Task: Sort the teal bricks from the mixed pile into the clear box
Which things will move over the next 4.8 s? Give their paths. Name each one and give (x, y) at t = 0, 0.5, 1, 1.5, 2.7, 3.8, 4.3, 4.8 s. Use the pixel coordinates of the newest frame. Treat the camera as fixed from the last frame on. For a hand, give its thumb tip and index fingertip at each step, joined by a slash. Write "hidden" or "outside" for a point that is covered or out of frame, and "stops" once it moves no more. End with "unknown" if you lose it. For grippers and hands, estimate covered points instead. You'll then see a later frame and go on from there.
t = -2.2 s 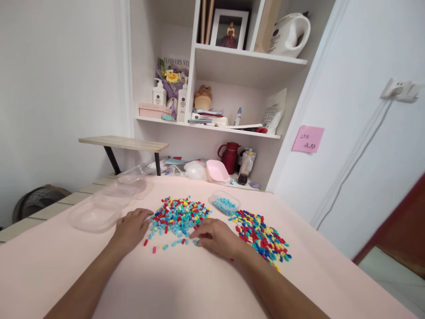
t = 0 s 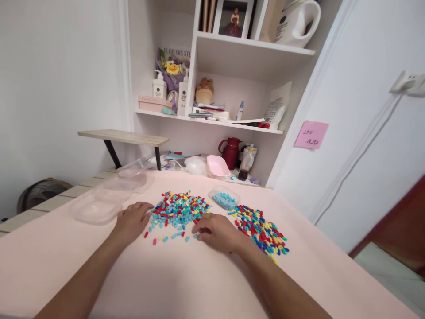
empty clear plastic container: (95, 208) (95, 208) (95, 208) (95, 208) (95, 208) (103, 219) (98, 222) (98, 222)
bunch of multicolored bricks: (226, 240) (226, 240) (226, 240) (226, 240) (226, 240) (225, 239) (222, 243) (249, 254)
teal brick: (196, 236) (240, 187) hidden hidden hidden hidden hidden hidden
teal brick: (187, 238) (187, 238) (187, 238) (186, 239) (241, 190) hidden hidden hidden
left hand: (146, 213)/(153, 210) (145, 212)/(151, 209) (146, 212)/(152, 209) (147, 213)/(153, 210) (146, 211)/(151, 208) (158, 231)/(174, 215) unknown
right hand: (201, 237)/(193, 237) (240, 190)/(237, 188) (215, 209)/(207, 209) (188, 242)/(190, 237) (245, 186)/(240, 185) (213, 212)/(211, 216) (207, 225)/(208, 224) (227, 221)/(220, 221)

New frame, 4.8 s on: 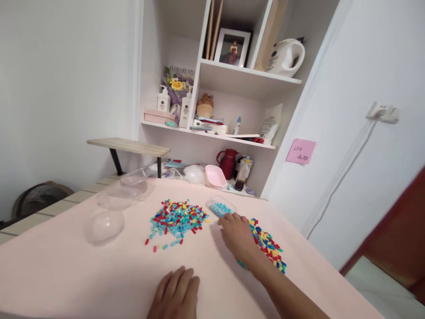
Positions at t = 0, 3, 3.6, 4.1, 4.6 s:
teal brick: hidden (194, 231) (194, 233) (231, 201) hidden
right hand: (224, 230)/(217, 229) (200, 232)/(194, 231) (199, 233)/(197, 235) (233, 201)/(232, 196) (213, 214)/(208, 214)

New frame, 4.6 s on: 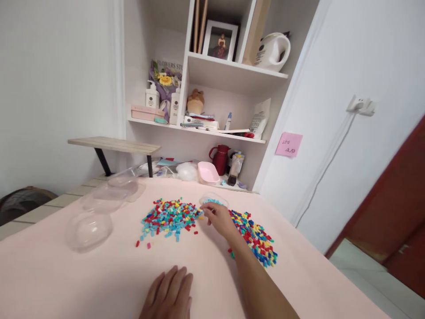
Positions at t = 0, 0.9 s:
right hand: (205, 210)/(200, 210) (192, 232)/(183, 227)

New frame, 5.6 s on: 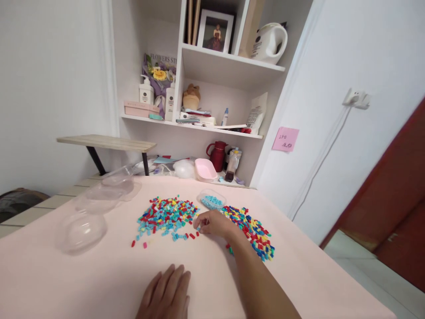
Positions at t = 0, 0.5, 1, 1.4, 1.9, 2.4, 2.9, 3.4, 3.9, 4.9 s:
teal brick: (197, 228) (216, 196) hidden hidden hidden hidden hidden hidden hidden hidden
teal brick: hidden hidden (185, 237) (185, 238) (210, 195) hidden hidden hidden hidden hidden
teal brick: hidden hidden hidden hidden hidden (180, 238) (178, 236) (219, 192) hidden hidden
right hand: (203, 233)/(195, 230) (217, 196)/(215, 189) (191, 238)/(186, 233) (189, 245)/(184, 237) (211, 198)/(209, 196) (204, 207)/(200, 205) (181, 242)/(180, 238) (219, 193)/(217, 191) (202, 205)/(197, 205) (189, 237)/(181, 234)

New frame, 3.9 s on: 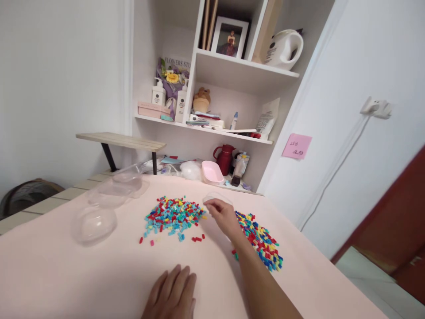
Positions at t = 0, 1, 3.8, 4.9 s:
small bunch of red bricks: (198, 238) hidden hidden (207, 229)
left hand: (186, 293)/(194, 278) (183, 297)/(193, 280) (200, 280)/(196, 256) (197, 281)/(197, 258)
right hand: (209, 207)/(204, 207) (195, 238)/(187, 235) (188, 204)/(180, 206) (208, 238)/(204, 229)

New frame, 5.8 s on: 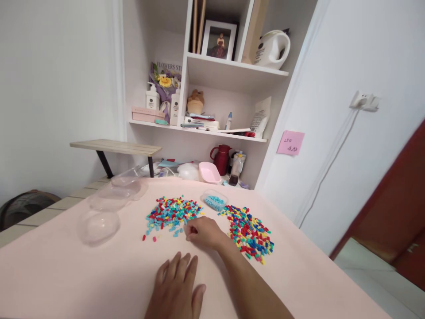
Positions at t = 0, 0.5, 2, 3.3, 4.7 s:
teal brick: (185, 232) (219, 193) hidden hidden hidden
right hand: (189, 240)/(188, 239) (221, 194)/(218, 191) (210, 204)/(208, 203) (189, 228)/(186, 228) (185, 238)/(178, 236)

